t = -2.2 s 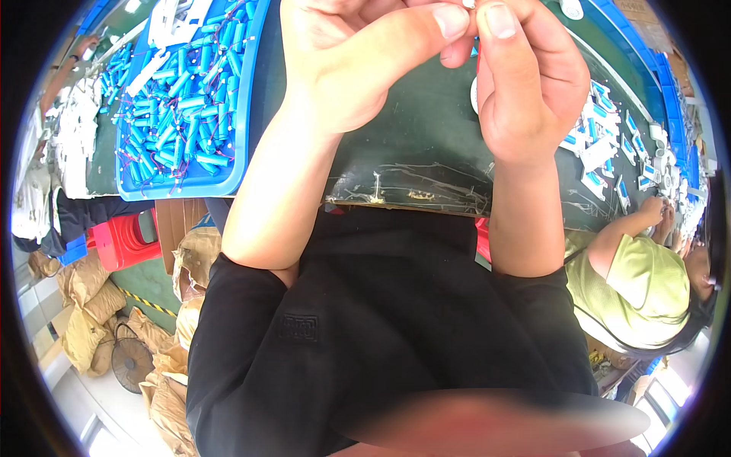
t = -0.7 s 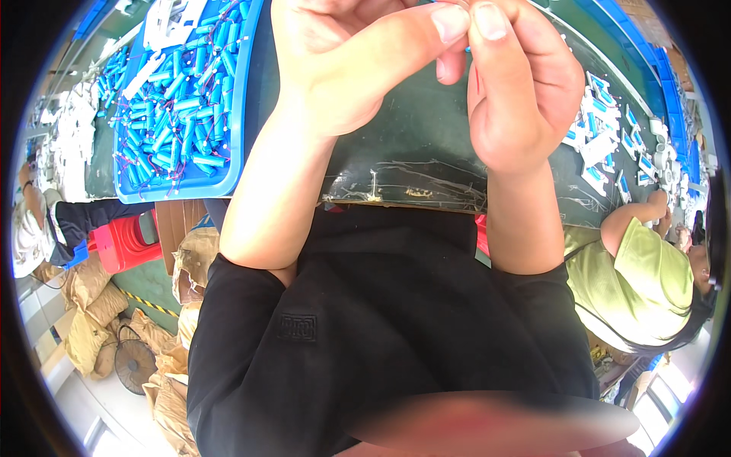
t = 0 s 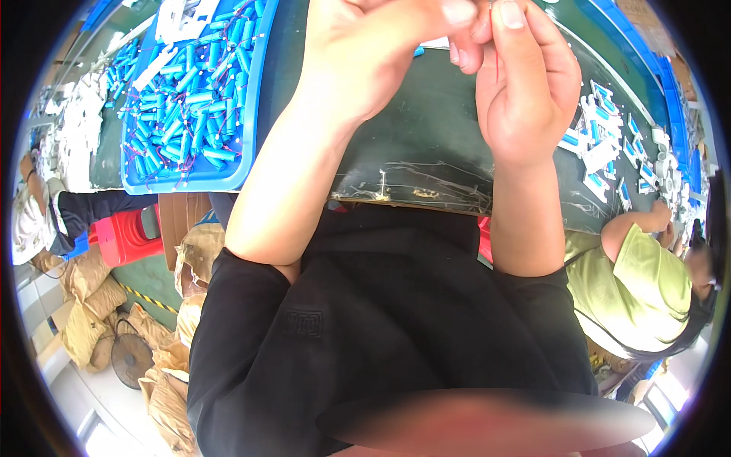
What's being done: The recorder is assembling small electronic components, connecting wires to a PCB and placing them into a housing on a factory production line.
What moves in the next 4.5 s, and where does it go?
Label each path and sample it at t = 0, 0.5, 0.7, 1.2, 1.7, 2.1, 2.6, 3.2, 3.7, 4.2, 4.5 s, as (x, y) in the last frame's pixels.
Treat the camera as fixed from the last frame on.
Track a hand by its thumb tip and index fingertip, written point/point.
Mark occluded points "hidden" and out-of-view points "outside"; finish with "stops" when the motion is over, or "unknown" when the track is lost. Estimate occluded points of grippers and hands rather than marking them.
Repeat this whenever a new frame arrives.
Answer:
left hand: (443, 14)/outside outside outside outside/(573, 60) outside/(558, 85) outside/(566, 109) outside/(555, 107) outside/(531, 112) (445, 25)/(518, 122) (478, 66)/(514, 131) (489, 86)/(510, 133)
right hand: (497, 10)/(464, 35) (478, 23)/(467, 19) (502, 229)/(506, 226) (608, 150)/(611, 141) (534, 84)/(519, 36) (509, 69)/(504, 43) (499, 71)/(500, 18) (490, 77)/(488, 46) (488, 73)/(492, 51) (477, 87)/(494, 41) (446, 103)/(481, 20)

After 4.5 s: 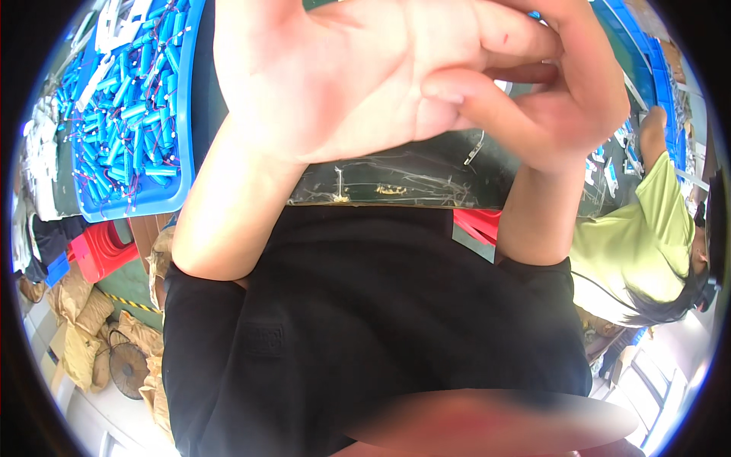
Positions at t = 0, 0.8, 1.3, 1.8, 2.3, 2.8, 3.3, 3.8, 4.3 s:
left hand: (472, 74)/(493, 123) (472, 249)/(502, 191) (27, 249)/(543, 313) (102, 333)/(537, 301) (182, 377)/(539, 292) (205, 375)/(520, 282) (208, 358)/(520, 264) (215, 355)/(524, 258) (208, 355)/(529, 257)
right hand: (409, 93)/outside (514, 188)/(538, 135) (595, 195)/(580, 192) (608, 266)/(604, 277) (601, 298)/(599, 310) (577, 260)/(564, 259) (579, 261)/(563, 256) (583, 263)/(564, 270) (582, 256)/(563, 256)

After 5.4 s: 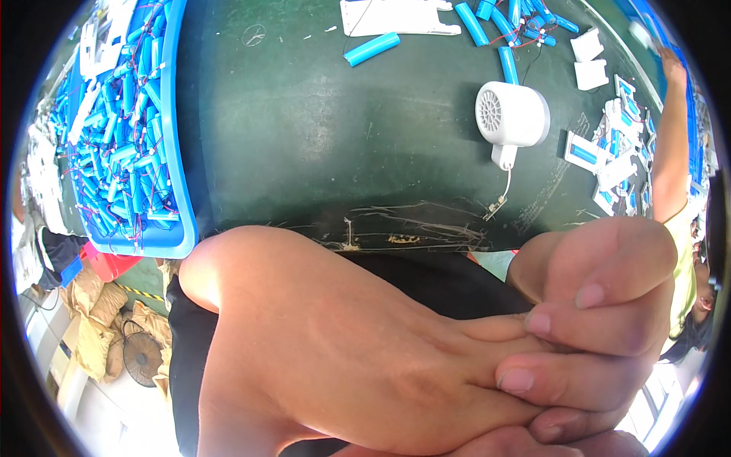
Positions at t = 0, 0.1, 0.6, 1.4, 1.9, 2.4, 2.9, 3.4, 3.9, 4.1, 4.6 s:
left hand: (240, 443)/(521, 378) (237, 444)/(520, 380) (232, 449)/(520, 384) outside/(523, 383) unknown
right hand: (547, 393)/(529, 430) (546, 394)/(527, 428) (546, 386)/(528, 427) (547, 399)/(525, 432) (542, 403)/(525, 430) (539, 406)/(514, 424) (555, 230)/(620, 122) (576, 49)/(608, 154) (506, 144)/(554, 112) (526, 153)/(551, 106) (523, 169)/(551, 127)

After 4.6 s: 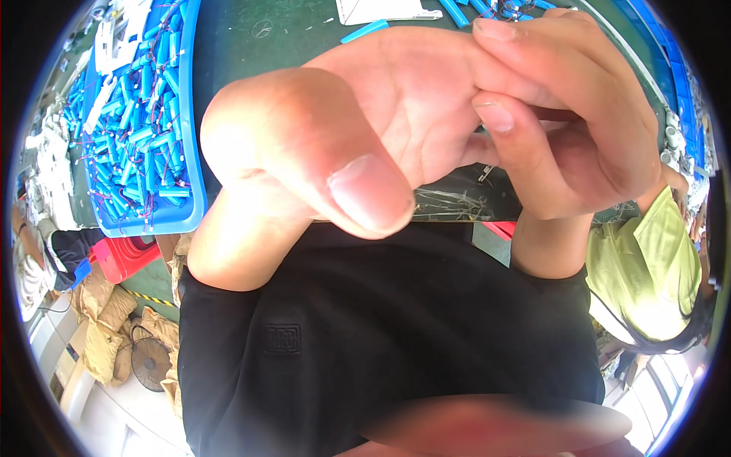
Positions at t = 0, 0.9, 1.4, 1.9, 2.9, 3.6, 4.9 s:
left hand: (362, 254)/(583, 109) (260, 162)/(583, 146) (258, 166)/(585, 134) (333, 139)/(593, 118) (326, 164)/(592, 136) (350, 157)/(573, 113) (344, 141)/(565, 126)
right hand: (485, 86)/(480, 28) (496, 110)/(497, 47) (493, 102)/(495, 31) (465, 81)/(462, 10) (471, 84)/(468, 35) (480, 72)/(477, 22) (480, 69)/(490, 24)

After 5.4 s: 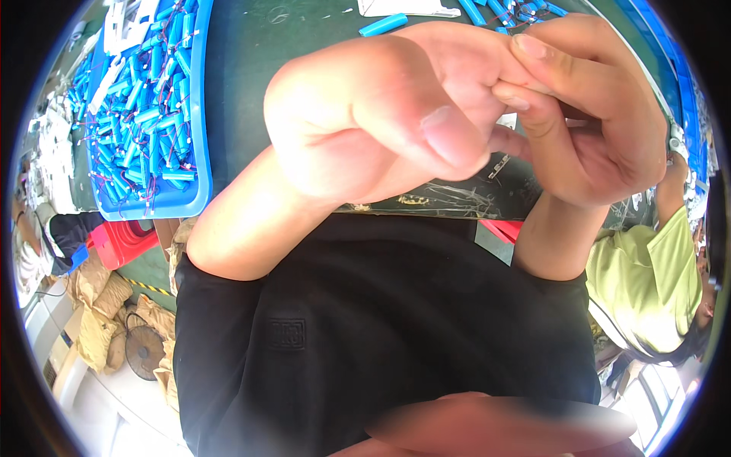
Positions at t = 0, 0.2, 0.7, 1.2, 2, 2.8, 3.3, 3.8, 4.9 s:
left hand: (396, 126)/(591, 130) (428, 94)/(584, 107) outside/(543, 35) outside/(536, 30) outside/(531, 25) outside outside outside/(576, 37) outside/(623, 42)
right hand: (510, 73)/(523, 36) (504, 67)/(514, 29) (467, 49)/(457, 2) (458, 27)/outside (454, 19)/outside (459, 12)/outside (476, 4)/outside (467, 21)/outside (478, 59)/(505, 22)

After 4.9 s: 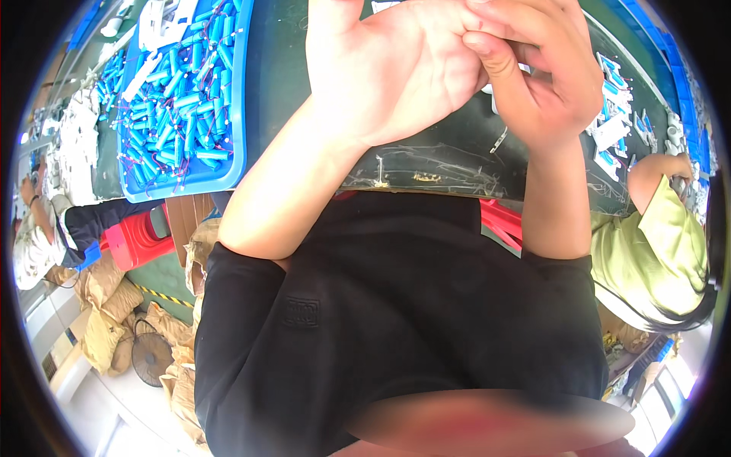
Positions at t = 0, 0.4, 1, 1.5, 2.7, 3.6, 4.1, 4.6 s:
blue cylindrical battery: hidden hidden hidden hidden hidden (391, 29) (416, 27) outside
left hand: outside outside/(555, 43) outside/(558, 46) outside/(549, 55) (200, 39)/(559, 67) (384, 43)/(376, 25) (396, 42)/(391, 28) (406, 87)/(388, 26)
right hand: (459, 36)/(472, 9) (448, 46)/outside (471, 27)/outside (428, 110)/outside (516, 66)/(495, 6) (456, 34)/(463, 30) (405, 39)/(392, 4) (401, 10)/outside

